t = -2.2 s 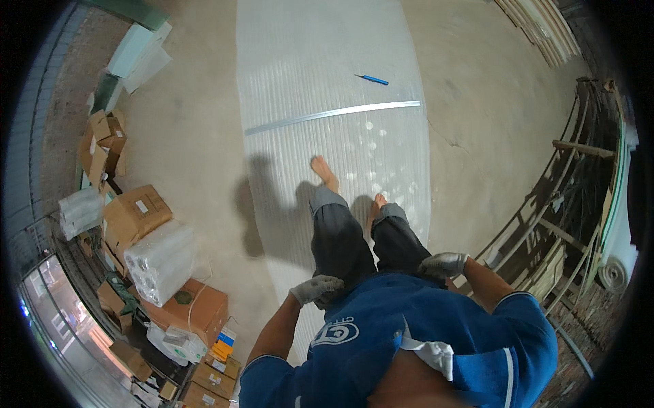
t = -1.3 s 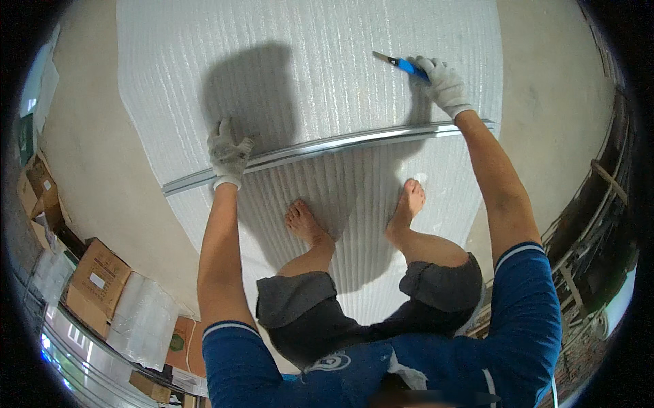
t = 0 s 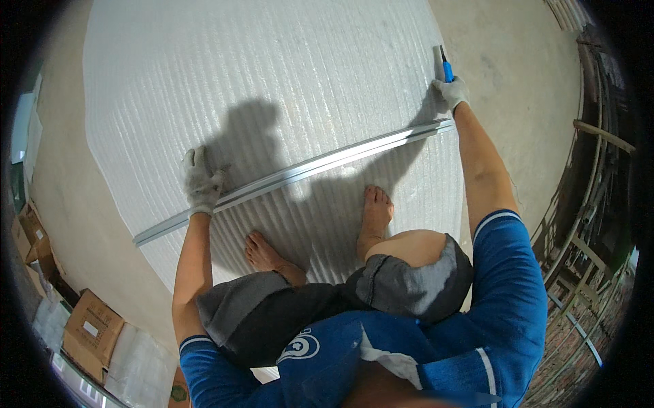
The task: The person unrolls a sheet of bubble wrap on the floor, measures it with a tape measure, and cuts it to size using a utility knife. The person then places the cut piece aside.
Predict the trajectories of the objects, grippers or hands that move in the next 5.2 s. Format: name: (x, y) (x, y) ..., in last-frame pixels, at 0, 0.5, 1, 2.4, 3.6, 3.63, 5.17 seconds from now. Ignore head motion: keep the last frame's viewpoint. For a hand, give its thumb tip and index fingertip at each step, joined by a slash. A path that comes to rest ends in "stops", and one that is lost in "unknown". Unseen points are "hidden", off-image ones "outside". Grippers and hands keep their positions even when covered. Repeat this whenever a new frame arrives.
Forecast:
blue utility knife: (448, 68) (501, 8) (527, 36) (496, 65) (572, 54) (579, 57) hidden
white foam wrap sheet with its roll: (266, 76) (241, 60) (159, 39) (265, 97) (180, 40) (182, 43) hidden
left hand: (221, 169)/(201, 147) (238, 165)/(212, 137) (119, 154)/(112, 140) (262, 179)/(261, 164) (275, 170)/(286, 174) (267, 164)/(283, 170) unknown
right hand: (436, 78)/(448, 80) outside (524, 1)/outside (482, 57)/(487, 65) (563, 52)/(549, 38) (570, 54)/(555, 38) unknown

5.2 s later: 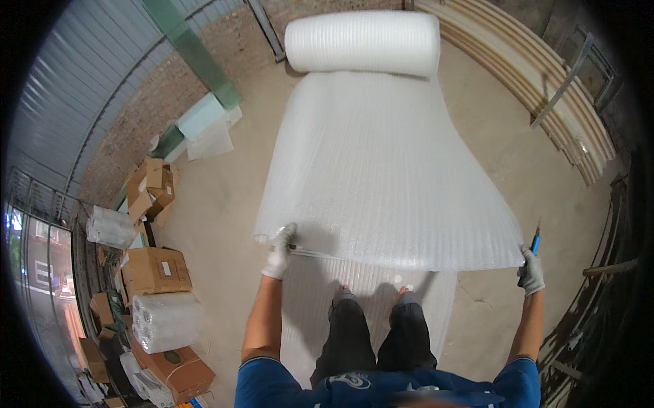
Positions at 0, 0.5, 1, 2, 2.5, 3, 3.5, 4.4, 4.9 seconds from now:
blue utility knife: (534, 248) hidden hidden hidden (380, 318) (508, 322) (605, 296) hidden hidden
white foam wrap sheet with its roll: (368, 163) outside hidden (322, 159) (342, 160) (358, 179) (392, 228) outside hidden

